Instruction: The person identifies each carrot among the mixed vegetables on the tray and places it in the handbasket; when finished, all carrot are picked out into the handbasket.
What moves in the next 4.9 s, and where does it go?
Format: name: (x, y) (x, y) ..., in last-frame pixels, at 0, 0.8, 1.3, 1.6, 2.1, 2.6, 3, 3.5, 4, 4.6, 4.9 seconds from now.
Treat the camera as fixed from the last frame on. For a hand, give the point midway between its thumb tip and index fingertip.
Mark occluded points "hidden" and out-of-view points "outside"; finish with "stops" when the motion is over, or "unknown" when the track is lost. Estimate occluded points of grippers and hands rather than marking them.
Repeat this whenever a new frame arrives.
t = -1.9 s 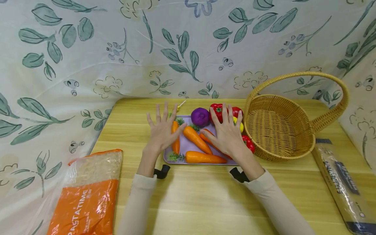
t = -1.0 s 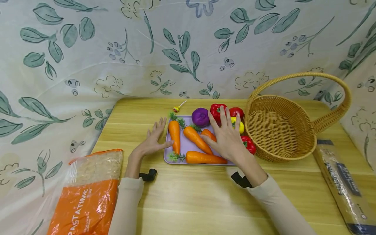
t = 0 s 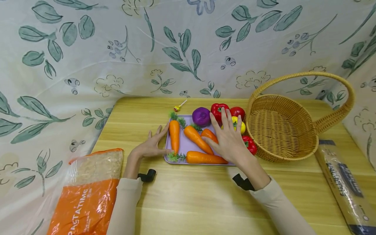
orange carrot with green top: (203, 158) (203, 158) (203, 158) (203, 158) (203, 158) (203, 157) (203, 157) (202, 157) (201, 156) (222, 137) (244, 131)

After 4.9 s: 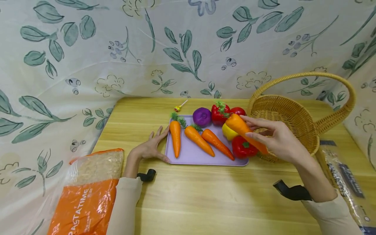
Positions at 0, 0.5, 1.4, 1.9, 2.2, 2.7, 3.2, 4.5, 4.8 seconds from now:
orange carrot with green top: (244, 131) (278, 135) (268, 120) (263, 126) (257, 127) (255, 126) (251, 124) stops
right hand: (248, 127) (282, 126) (275, 109) (268, 115) (265, 116) (263, 115) (262, 115) (225, 123) (194, 128)

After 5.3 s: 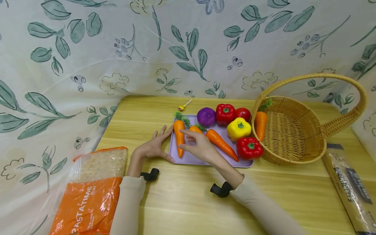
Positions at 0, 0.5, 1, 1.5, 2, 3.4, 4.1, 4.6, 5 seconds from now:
orange carrot with green top: (179, 136) (179, 136) (179, 136) (179, 137) (179, 136) (191, 126) (226, 127) (245, 137) (268, 147)
right hand: (182, 138) (182, 138) (180, 139) (179, 138) (179, 138) (193, 127) (229, 128) (250, 137) (276, 146)

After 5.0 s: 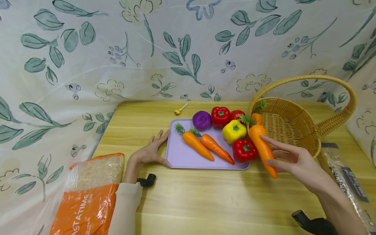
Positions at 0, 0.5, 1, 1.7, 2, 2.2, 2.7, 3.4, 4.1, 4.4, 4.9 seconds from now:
orange carrot with green top: (263, 148) (283, 138) (279, 121) (271, 128) (268, 131) (266, 130) (265, 131) (264, 132) (261, 133) stops
right hand: (270, 147) (287, 137) (285, 120) (275, 127) (272, 130) (271, 129) (268, 130) (269, 130) (273, 127) (262, 130) (223, 135)

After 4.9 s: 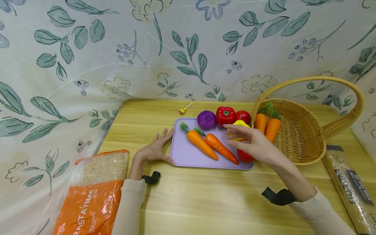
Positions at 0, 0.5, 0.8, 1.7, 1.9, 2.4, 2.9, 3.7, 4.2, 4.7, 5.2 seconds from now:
orange carrot with green top: (201, 144) (201, 144) (201, 144) (201, 144) (201, 144) (200, 145) (199, 146) (199, 140) (213, 138) (257, 134) (300, 144)
right hand: (229, 135) (201, 138) (196, 138) (194, 134) (193, 135) (194, 138) (192, 138) (192, 129) (207, 125) (254, 117) (293, 126)

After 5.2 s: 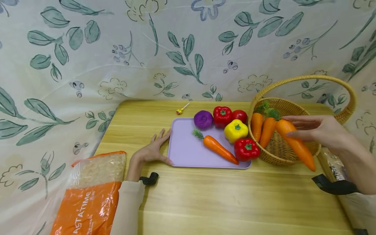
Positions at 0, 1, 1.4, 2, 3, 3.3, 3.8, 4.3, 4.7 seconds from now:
orange carrot with green top: (295, 142) (284, 123) (282, 132) stops
right hand: (288, 125) (286, 108) (282, 118) (280, 120) (280, 118) (287, 110) (276, 117) (240, 125) (212, 137)

